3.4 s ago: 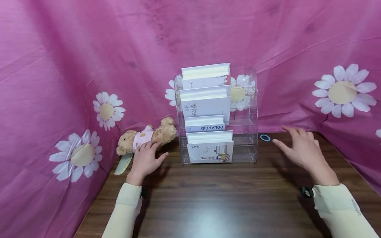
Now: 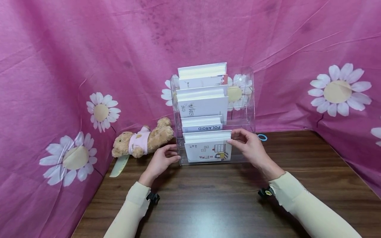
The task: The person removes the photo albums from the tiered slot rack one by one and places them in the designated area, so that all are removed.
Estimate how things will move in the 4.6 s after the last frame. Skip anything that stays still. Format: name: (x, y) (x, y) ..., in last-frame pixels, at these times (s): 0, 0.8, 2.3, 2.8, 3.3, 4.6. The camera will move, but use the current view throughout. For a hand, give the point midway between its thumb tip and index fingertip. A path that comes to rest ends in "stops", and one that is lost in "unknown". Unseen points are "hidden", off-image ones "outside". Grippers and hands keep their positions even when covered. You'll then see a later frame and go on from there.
white photo album with cartoon illustration: (208, 149) (212, 145) (241, 147) (255, 145) (274, 141) (298, 142)
right hand: (233, 138) (237, 133) (274, 135) (290, 134) (313, 131) (340, 132)

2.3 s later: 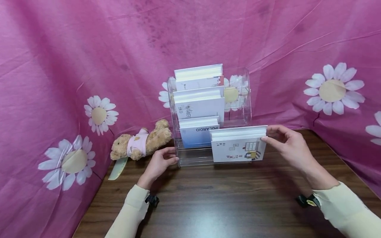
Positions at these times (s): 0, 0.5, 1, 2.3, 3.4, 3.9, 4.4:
white photo album with cartoon illustration: (238, 147) (252, 144) (271, 141) (294, 141) (302, 149) stops
right hand: (270, 135) (286, 133) (308, 130) (335, 131) (342, 140) (340, 141) (337, 140)

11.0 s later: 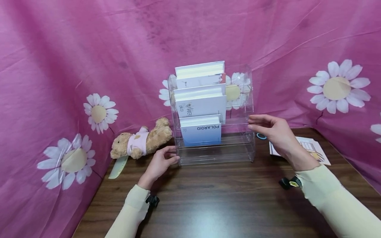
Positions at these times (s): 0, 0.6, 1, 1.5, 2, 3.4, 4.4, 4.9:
right hand: (253, 121) (238, 119) (230, 120) (226, 121) (223, 122) stops

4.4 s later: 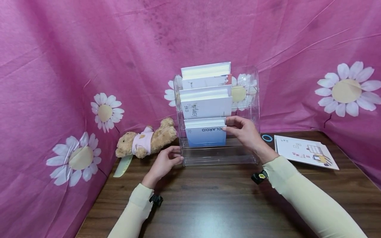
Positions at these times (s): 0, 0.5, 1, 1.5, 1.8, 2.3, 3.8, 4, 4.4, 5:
blue and white Polaroid photo album: (206, 134) (206, 133) (206, 133) (206, 133) (206, 133) (208, 131) (210, 130) (210, 131) (210, 137) (208, 150)
right hand: (228, 125) (228, 125) (228, 124) (227, 123) (227, 123) (229, 121) (234, 119) (233, 121) (234, 126) (232, 140)

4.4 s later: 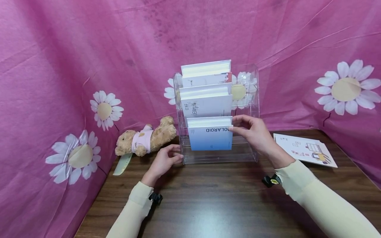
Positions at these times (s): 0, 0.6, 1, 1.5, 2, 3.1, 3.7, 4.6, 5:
blue and white Polaroid photo album: (210, 136) (208, 148) (207, 154) (207, 158) (208, 166) (209, 179) (208, 183) stops
right hand: (234, 125) (232, 138) (230, 144) (230, 148) (231, 157) (231, 168) (230, 172) (229, 171) (228, 166)

